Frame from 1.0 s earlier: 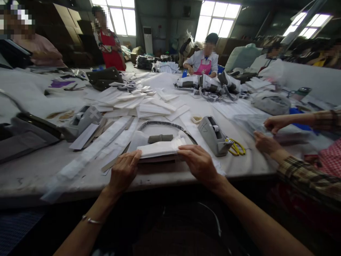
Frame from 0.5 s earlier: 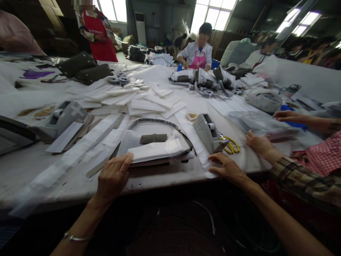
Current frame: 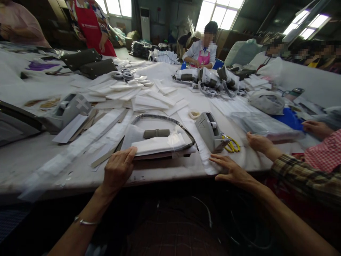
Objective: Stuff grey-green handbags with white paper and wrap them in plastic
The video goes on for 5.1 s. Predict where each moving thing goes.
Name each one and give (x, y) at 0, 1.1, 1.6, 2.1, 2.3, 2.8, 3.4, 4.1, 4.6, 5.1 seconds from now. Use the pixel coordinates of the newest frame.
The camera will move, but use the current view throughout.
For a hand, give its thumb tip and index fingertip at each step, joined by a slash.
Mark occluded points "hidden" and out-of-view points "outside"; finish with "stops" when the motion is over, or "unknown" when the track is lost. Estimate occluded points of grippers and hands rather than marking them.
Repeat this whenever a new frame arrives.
grey-green handbag with white padding: (158, 142) (157, 138) (156, 133) (157, 134) (155, 136) (156, 146) (158, 145) (158, 144) (161, 142) (160, 142)
left hand: (129, 159)/(138, 147) (131, 155)/(134, 146) (129, 154)/(129, 144) (128, 155)/(129, 144) (133, 154)/(136, 144) (144, 159)/(149, 153) (144, 159)/(149, 152) (147, 156)/(151, 150) (146, 157)/(150, 150) (143, 158)/(146, 145)
right hand: (214, 174)/(209, 159) (174, 183)/(179, 183) (172, 142)/(172, 140) (157, 151)/(156, 142) (161, 168)/(155, 159) (151, 132)/(148, 133) (147, 124)/(151, 128) (141, 123)/(145, 124) (143, 144)/(141, 146) (147, 151)/(143, 154)

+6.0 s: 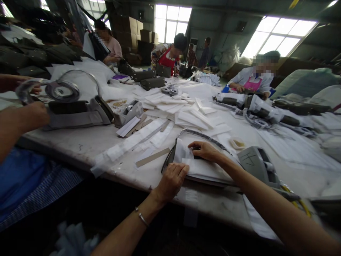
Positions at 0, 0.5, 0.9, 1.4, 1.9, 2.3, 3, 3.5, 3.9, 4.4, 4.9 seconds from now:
right hand: (192, 153)/(188, 148) (190, 148)/(185, 147) (190, 154)/(186, 156) (187, 152)/(186, 149) (191, 162)/(186, 162) (193, 164)/(188, 164) (193, 166)/(191, 168) (194, 147)/(197, 150) (189, 147)/(189, 149) (180, 152)/(180, 140) (195, 139)/(194, 140)

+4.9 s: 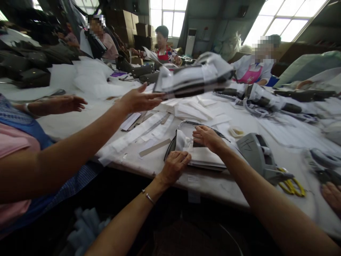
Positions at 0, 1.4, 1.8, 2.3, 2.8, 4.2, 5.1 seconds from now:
grey-green handbag with white padding: (200, 153) (207, 153) (208, 153) (209, 154) (208, 154) (204, 155) (204, 155)
short white paper strip with tape: (194, 188) (194, 188) (194, 188) (194, 193) (188, 187) (190, 157) (189, 158)
right hand: (194, 128)/(193, 129) (194, 160)/(189, 161) (198, 165)/(191, 164) (199, 193)/(189, 188) (192, 196)/(187, 197) (196, 141)/(196, 142) (194, 140)/(190, 138)

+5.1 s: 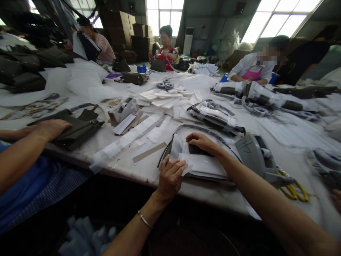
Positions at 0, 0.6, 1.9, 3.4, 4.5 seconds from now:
left hand: (183, 170)/(189, 166) (179, 171)/(188, 171) (187, 171)/(185, 172) (189, 173)/(194, 165) (188, 173)/(194, 165)
right hand: (190, 143)/(186, 141) (191, 154)/(189, 158) (188, 166)/(189, 170) (280, 151)/(279, 151) (290, 197)/(300, 206)

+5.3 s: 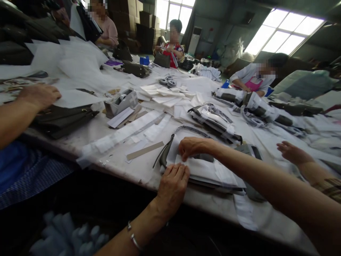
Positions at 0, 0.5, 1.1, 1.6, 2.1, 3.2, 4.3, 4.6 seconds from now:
grey-green handbag with white padding: (201, 166) (200, 163) (198, 175) (190, 173) (190, 175) (194, 170) stops
left hand: (185, 174)/(190, 167) (185, 175)/(189, 167) (191, 180)/(186, 177) (184, 158)/(179, 154) (186, 159)/(181, 154) (160, 125)/(156, 123) (147, 157)/(143, 155) (145, 154)/(146, 150)
right hand: (186, 160)/(186, 158) (182, 146)/(183, 136) (184, 161)/(181, 149) (186, 170)/(187, 153) (190, 171)/(187, 155) (186, 147)/(181, 143) (185, 149)/(180, 143) (176, 151)/(172, 147)

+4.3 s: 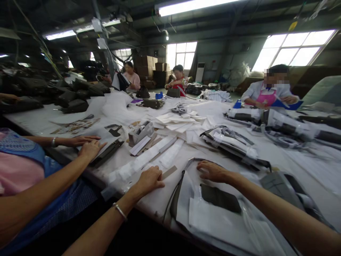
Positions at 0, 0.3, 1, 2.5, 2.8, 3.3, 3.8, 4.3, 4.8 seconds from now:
grey-green handbag with white padding: (216, 210) (216, 210) (216, 210) hidden hidden hidden hidden (224, 203) (221, 196)
brown cardboard strip: (164, 175) (165, 173) (187, 146) hidden hidden hidden hidden hidden hidden
coiled plastic-wrapped strap: (179, 110) (179, 110) (179, 110) (183, 110) (182, 110) (182, 111) (184, 103) (186, 135) (186, 142)
left hand: (163, 185)/(159, 183) (161, 182)/(162, 178) (183, 148)/(179, 153) (182, 111)/(184, 110) (182, 112)/(182, 111) (182, 113)/(183, 112) (184, 105)/(183, 104) (181, 140)/(185, 137) (192, 161)/(197, 157)
right hand: (202, 177)/(196, 169) (191, 179)/(187, 174) (185, 144)/(184, 150) unknown

